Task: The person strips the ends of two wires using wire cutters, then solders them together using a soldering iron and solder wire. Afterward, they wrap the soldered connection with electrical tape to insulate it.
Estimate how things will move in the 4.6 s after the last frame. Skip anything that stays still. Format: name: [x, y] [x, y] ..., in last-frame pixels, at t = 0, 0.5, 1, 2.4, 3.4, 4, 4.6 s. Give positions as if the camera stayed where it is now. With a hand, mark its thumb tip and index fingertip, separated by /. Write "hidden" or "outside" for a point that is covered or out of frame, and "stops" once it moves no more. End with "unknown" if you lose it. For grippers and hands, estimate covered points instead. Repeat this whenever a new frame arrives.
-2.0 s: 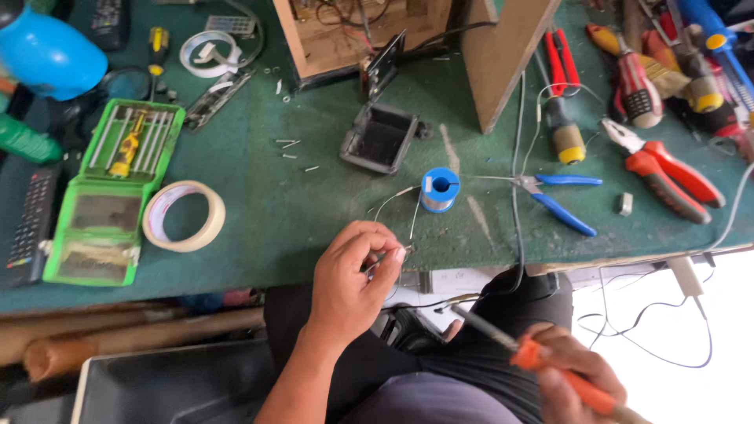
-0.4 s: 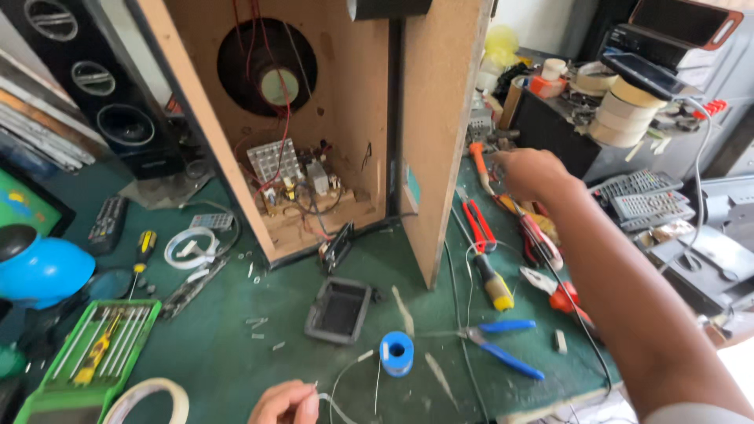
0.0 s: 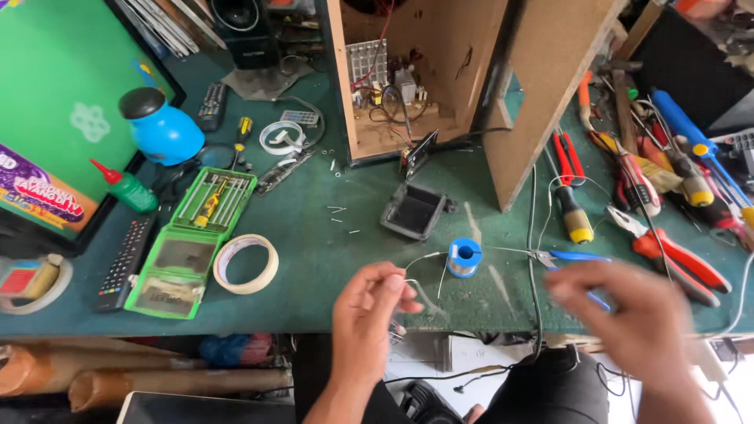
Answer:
thin wires with white connectors: [410, 283] [452, 339] [460, 345] [465, 345] [443, 324] [458, 347] [453, 327]
left hand: [398, 288]/[406, 282] [445, 344]/[451, 340] [451, 357]/[454, 350] [463, 364]/[453, 348] [424, 343]/[417, 326] [394, 352]/[415, 348] [447, 347]/[450, 329]
right hand: [557, 296]/[555, 294] [448, 362]/[459, 347] [475, 361]/[473, 355] [482, 356]/[477, 356] [486, 354]/[475, 315] [492, 348]/[479, 337] [489, 366]/[494, 356]

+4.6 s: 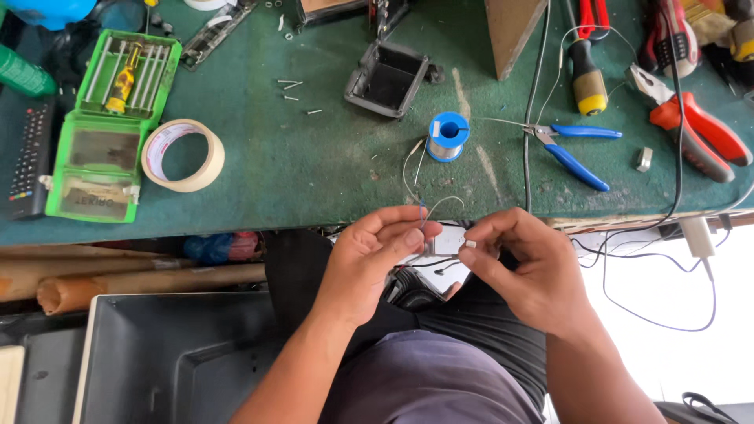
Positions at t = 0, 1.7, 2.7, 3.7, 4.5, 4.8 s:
thin wires with white connectors: [429, 220] [556, 171] outside [402, 24] [417, 36] [418, 36]
left hand: [420, 242]/[426, 222] [403, 335]/[417, 301] outside [401, 19]/[404, 6] [409, 30]/[405, 20] [410, 31]/[406, 22]
right hand: [466, 259]/[472, 248] [693, 50]/outside [432, 20]/[427, 20] [435, 38]/outside [428, 36]/[428, 25] [432, 31]/[427, 21]

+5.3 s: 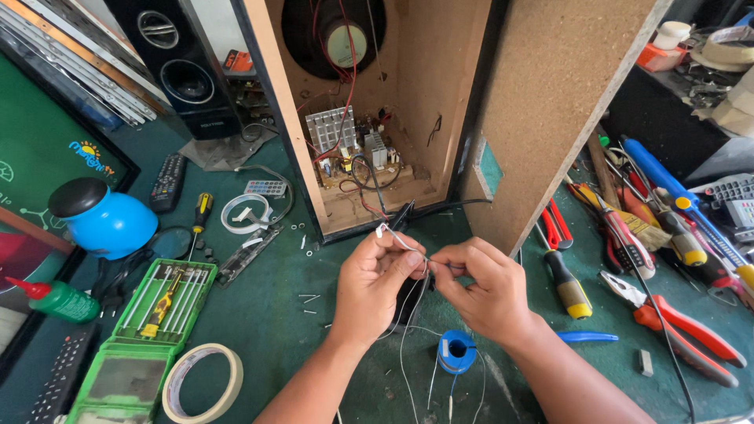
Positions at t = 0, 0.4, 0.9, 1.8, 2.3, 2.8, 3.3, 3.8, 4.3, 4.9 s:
thin wires with white connectors: [425, 259] [405, 245] [328, 229] outside outside outside outside outside [363, 365] [337, 270]
roll of masking tape: [201, 382] [201, 382] [201, 382] [201, 382] [194, 354] [357, 344] [305, 353] outside outside [404, 400]
left hand: [419, 259]/[415, 250] [402, 250]/[391, 239] [330, 219]/[328, 207] [200, 247]/[216, 241] [218, 393]/[211, 382] [369, 386]/[365, 375] [322, 405]/[313, 387] outside outside outside
right hand: [435, 266]/[436, 268] [435, 267]/[433, 259] [568, 346]/[538, 341] outside outside outside/[456, 418] [397, 421]/[397, 419] [452, 262]/[443, 303] [462, 201]/[471, 221] [512, 370]/[508, 349]

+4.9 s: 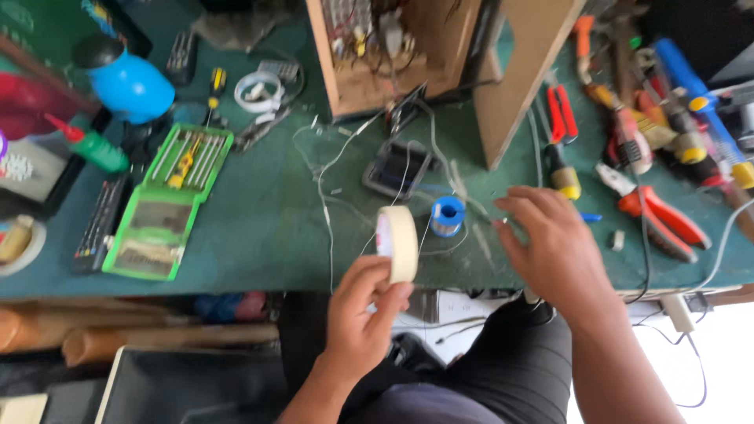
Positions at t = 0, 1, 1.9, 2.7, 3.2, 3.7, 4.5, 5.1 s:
roll of masking tape: [397, 244] [406, 251] [414, 258] [424, 266] [409, 279] [410, 259] [432, 267] [341, 245]
red utility knife: [558, 113] [558, 113] [558, 113] [558, 113] [569, 94] [574, 87] [495, 260] [574, 216]
small piece of masking tape: hidden hidden hidden hidden hidden hidden [432, 240] [338, 190]
left hand: [403, 296]/[403, 286] [424, 296]/[423, 282] [434, 299]/[427, 288] [427, 286]/[411, 266] [417, 271]/[418, 254] [417, 263]/[417, 230] [444, 275]/[448, 237] [355, 251]/[339, 200]
right hand: [496, 234]/[495, 218] [436, 287]/[444, 268] [458, 280]/[461, 278] [454, 261]/[458, 265] [568, 124]/[563, 135] [575, 111]/[581, 119] [491, 290]/[488, 249] [561, 238]/[574, 202]

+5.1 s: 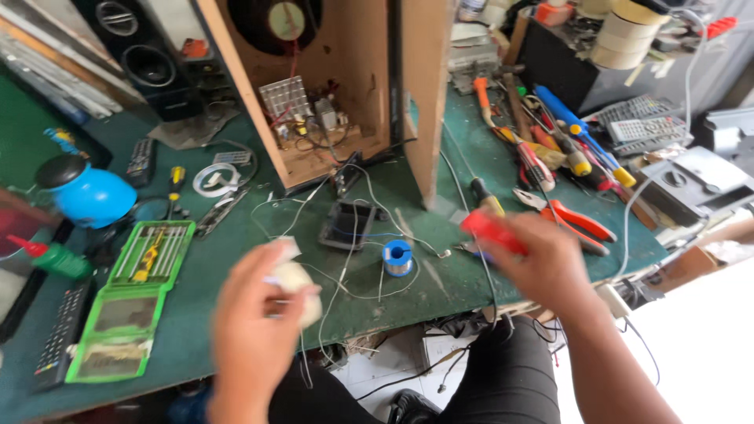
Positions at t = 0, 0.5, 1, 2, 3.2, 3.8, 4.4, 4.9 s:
thin wires with white connectors: [300, 210] [300, 210] [300, 210] [397, 212] [349, 170] [348, 174] stops
roll of masking tape: [295, 294] [220, 295] stops
red utility knife: [492, 232] [516, 182] [524, 195] stops
small piece of masking tape: [286, 247] [293, 263] [412, 321] [435, 202] [373, 142] [368, 145] [374, 138] [354, 153]
left hand: [311, 298]/[287, 255] [311, 298]/[290, 257] [411, 356]/[408, 291] [375, 216]/[371, 220] [343, 183]/[350, 175] [345, 182]/[348, 180] [344, 183]/[342, 174] [341, 181]/[339, 167]
right hand: [482, 252]/[483, 220] [511, 194]/[524, 172] [414, 327]/[412, 311] [443, 218]/[444, 203] [363, 177]/[382, 150] [363, 178]/[378, 152] [364, 175]/[387, 144] [342, 199]/[365, 162]

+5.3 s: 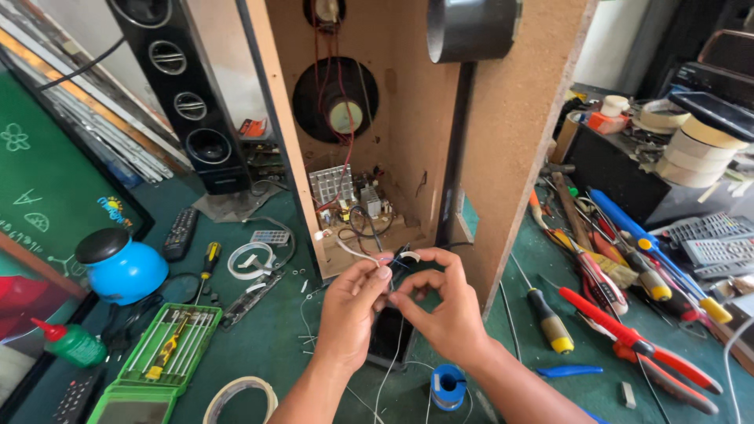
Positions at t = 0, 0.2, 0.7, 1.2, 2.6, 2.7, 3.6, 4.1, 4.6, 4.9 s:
thin wires with white connectors: [389, 273] [390, 272] [393, 276] [387, 275] [395, 285] [395, 285] [395, 285] [401, 288] [397, 284] [396, 280]
small piece of masking tape: [409, 256] [424, 250] [416, 251] [412, 260] [402, 292] [403, 291] [405, 288] [415, 287] [409, 282] [407, 280]
left hand: [386, 277]/[391, 274] [387, 277]/[394, 271] [389, 283]/[390, 273] [387, 281]/[388, 279] [397, 291]/[398, 284] [397, 291]/[399, 284] [398, 288]/[398, 287] [398, 287]/[396, 288] [393, 282]/[390, 283] [392, 281]/[391, 283]
right hand: [396, 303]/[421, 264] [405, 296]/[433, 259] [409, 294]/[428, 258] [410, 291]/[422, 268] [406, 300]/[412, 277] [405, 300]/[413, 277] [410, 305]/[417, 275] [413, 303]/[418, 284] [411, 296]/[425, 282] [412, 295]/[430, 282]

